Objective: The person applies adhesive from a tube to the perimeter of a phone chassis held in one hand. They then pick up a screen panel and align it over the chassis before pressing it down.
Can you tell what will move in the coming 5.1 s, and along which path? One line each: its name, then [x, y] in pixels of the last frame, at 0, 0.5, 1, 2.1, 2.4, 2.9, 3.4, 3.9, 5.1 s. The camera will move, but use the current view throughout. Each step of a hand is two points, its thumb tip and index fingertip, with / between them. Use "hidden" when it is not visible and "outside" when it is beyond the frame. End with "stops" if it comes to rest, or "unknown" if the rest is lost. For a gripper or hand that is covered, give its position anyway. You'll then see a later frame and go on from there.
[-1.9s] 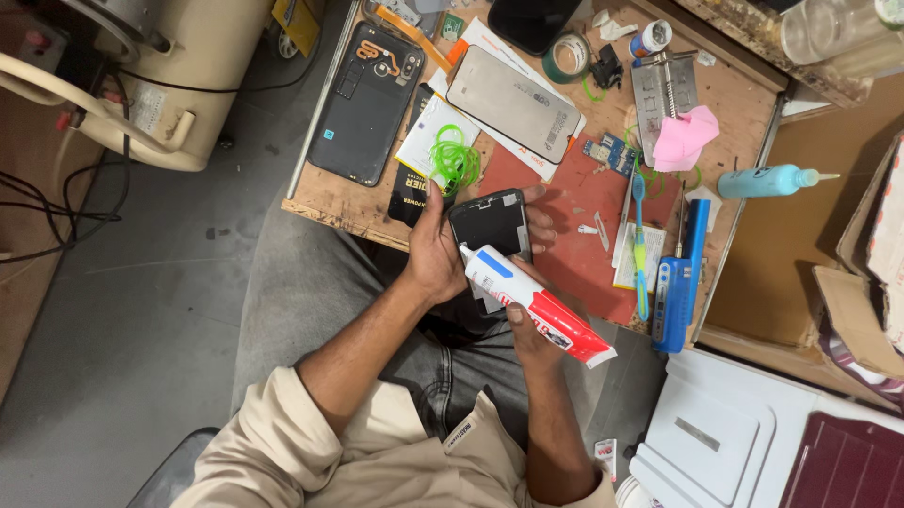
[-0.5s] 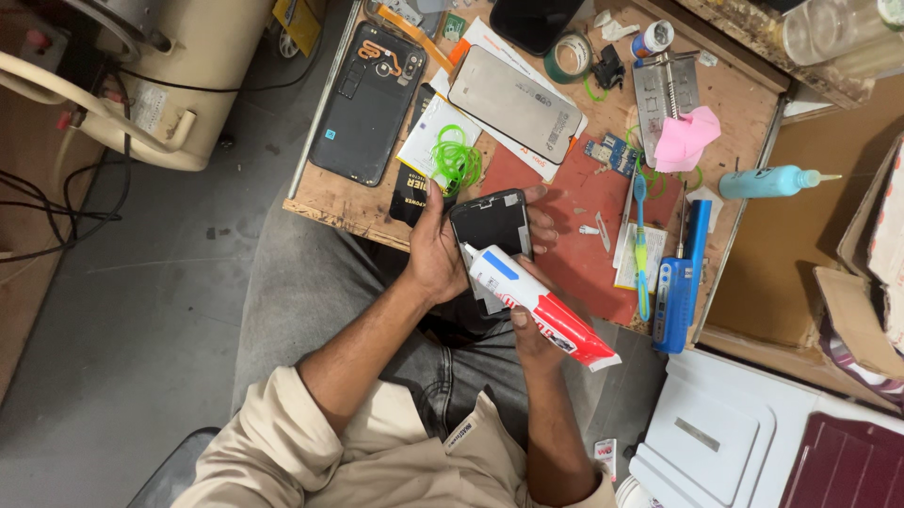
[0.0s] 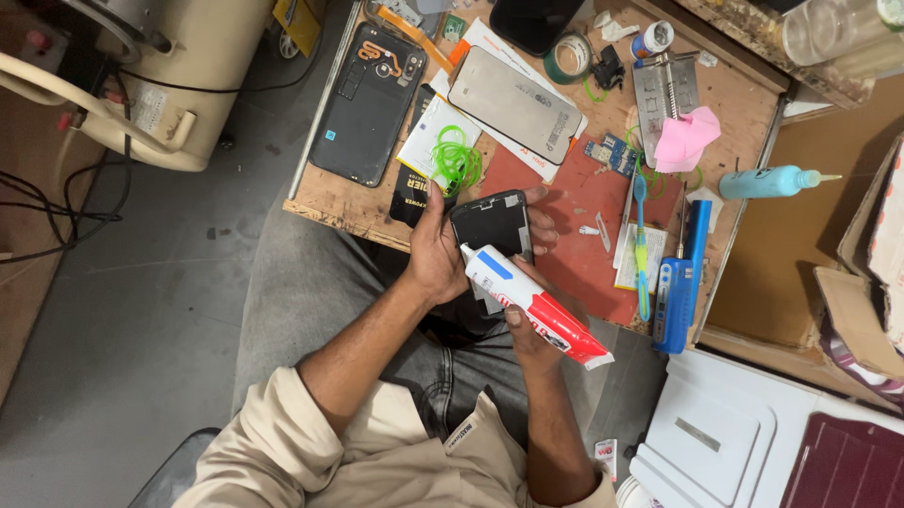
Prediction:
red and white adhesive tube: [538, 306] [547, 311] [539, 309] [545, 316] [545, 319] [546, 323] [560, 326] [545, 326] [550, 335]
left hand: [430, 182]/[527, 205] [430, 177]/[531, 200] [423, 180]/[534, 197] [430, 176]/[531, 196] [425, 178]/[533, 192] [421, 175]/[534, 189] [419, 174]/[528, 187] stops
right hand: [507, 310]/[521, 264] [517, 312]/[528, 266] [509, 310]/[522, 269] [516, 314]/[524, 277] [518, 316]/[527, 282] [519, 320]/[526, 286] [536, 329]/[542, 288] [518, 327]/[527, 284] [522, 332]/[532, 295]

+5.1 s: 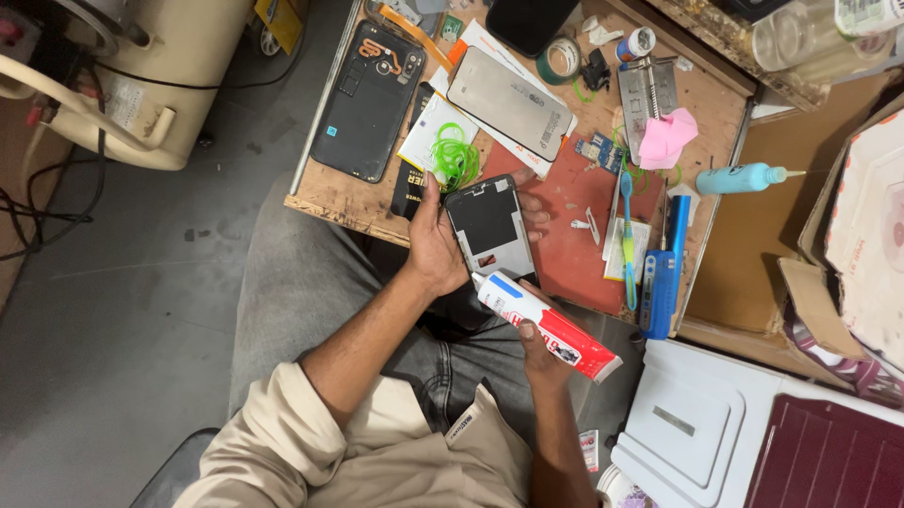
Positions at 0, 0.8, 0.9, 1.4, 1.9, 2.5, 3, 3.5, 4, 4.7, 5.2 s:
red and white adhesive tube: [548, 326] [551, 330] [551, 331] [554, 334] [558, 338] [554, 336] [558, 339] [558, 341] [560, 341] [561, 347] [562, 351]
right hand: [522, 323]/[529, 288] [524, 324]/[533, 295] [528, 327]/[535, 296] [526, 326]/[534, 296] [531, 333]/[538, 300] [526, 331]/[534, 299] [529, 335]/[536, 302] [531, 331]/[537, 305] [533, 333]/[537, 306] [537, 342]/[539, 314] [534, 343]/[539, 316]

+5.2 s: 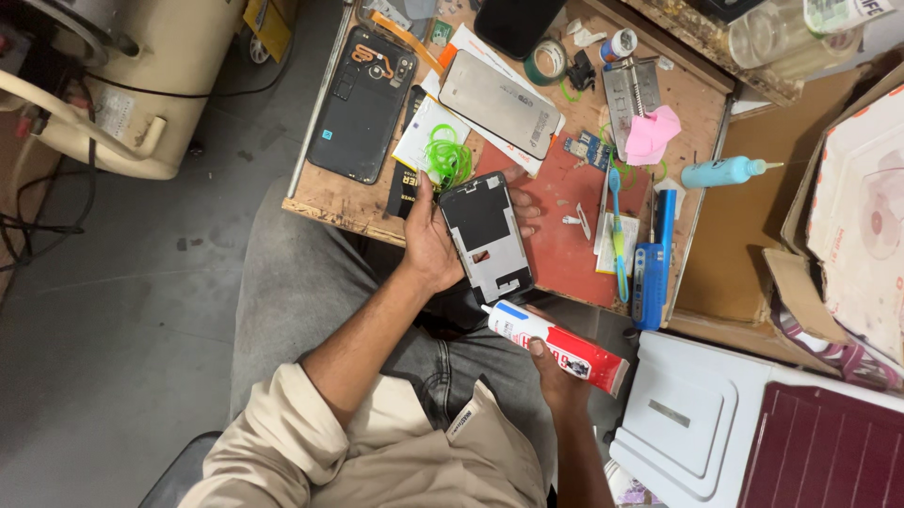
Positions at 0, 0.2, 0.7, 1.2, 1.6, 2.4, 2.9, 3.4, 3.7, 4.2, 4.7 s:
red and white adhesive tube: [558, 346] [558, 347] [561, 348] [563, 349] [564, 349] [568, 350] [568, 349] [613, 297] [577, 256] [557, 252] [557, 251]
right hand: [530, 339]/[534, 313] [531, 340]/[533, 315] [532, 341]/[536, 315] [535, 341]/[539, 315] [536, 342]/[539, 316] [540, 343]/[545, 316] [541, 343]/[547, 318] [634, 312]/[590, 266] [567, 256]/[569, 223] [534, 248]/[539, 220] [532, 246]/[537, 219]

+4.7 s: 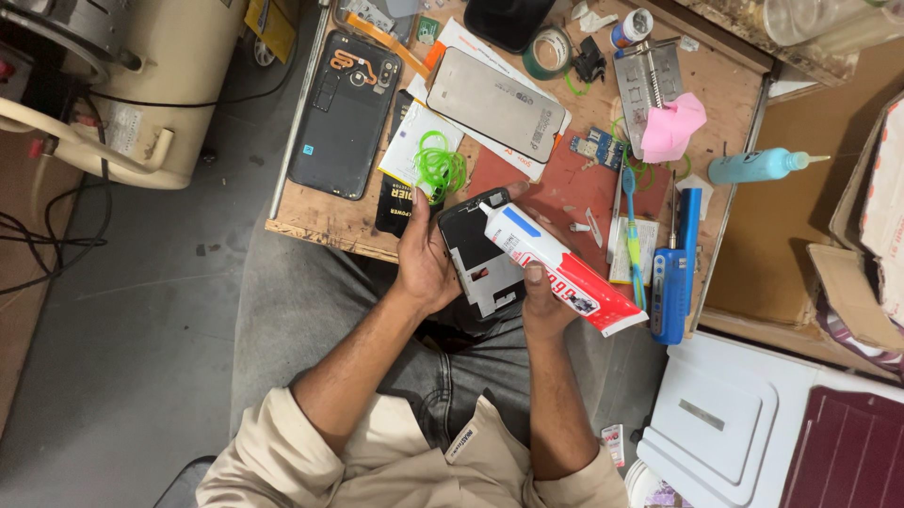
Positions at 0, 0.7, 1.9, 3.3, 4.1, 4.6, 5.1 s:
left hand: [415, 188]/[509, 194] [414, 187]/[509, 194] [414, 189]/[511, 198] [411, 191]/[504, 197] [412, 195]/[495, 201] [426, 206]/[486, 204] [441, 216]/[505, 199]
right hand: [532, 265]/[542, 229] [533, 264]/[542, 228] [534, 268]/[549, 228] [538, 268]/[553, 233] [543, 264]/[555, 237] stops

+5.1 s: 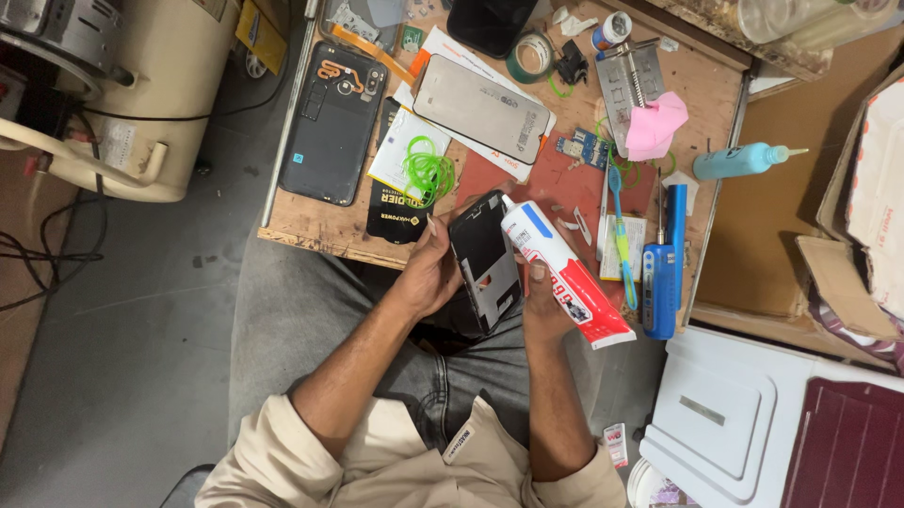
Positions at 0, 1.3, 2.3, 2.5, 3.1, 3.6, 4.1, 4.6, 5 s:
red and white adhesive tube: [565, 274] [564, 275] [566, 277] [565, 280] [565, 285] [563, 290] [565, 296] [564, 301] [564, 305]
left hand: [433, 217]/[497, 200] [451, 237]/[503, 192] stops
right hand: [538, 262]/[554, 234] [538, 264]/[556, 237] [539, 266]/[555, 238] [539, 267]/[557, 240] [538, 272]/[559, 242] [536, 279]/[556, 251] [538, 286]/[554, 256] [537, 290]/[554, 264] [537, 292]/[554, 267]

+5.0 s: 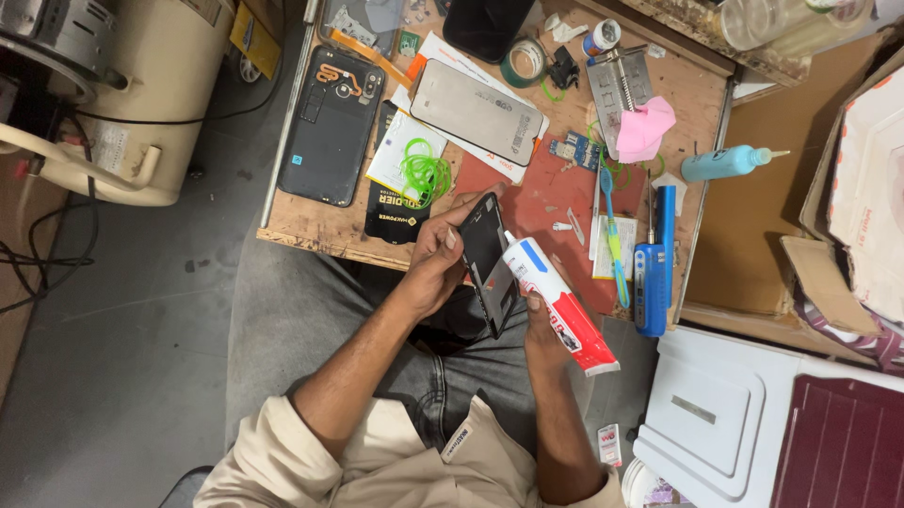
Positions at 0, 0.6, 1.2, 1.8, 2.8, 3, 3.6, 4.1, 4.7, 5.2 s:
red and white adhesive tube: [559, 305] [560, 311] [561, 315] [560, 321] [560, 325] [560, 327] [563, 332] [569, 332] [571, 339] [572, 343]
right hand: [533, 292]/[549, 268] [534, 297]/[551, 271] [535, 302]/[552, 276] [535, 308]/[553, 280] [535, 315]/[553, 288] [536, 316]/[557, 290] [539, 318]/[558, 292] [543, 321]/[561, 293] [547, 325]/[564, 299] [547, 330]/[564, 303]

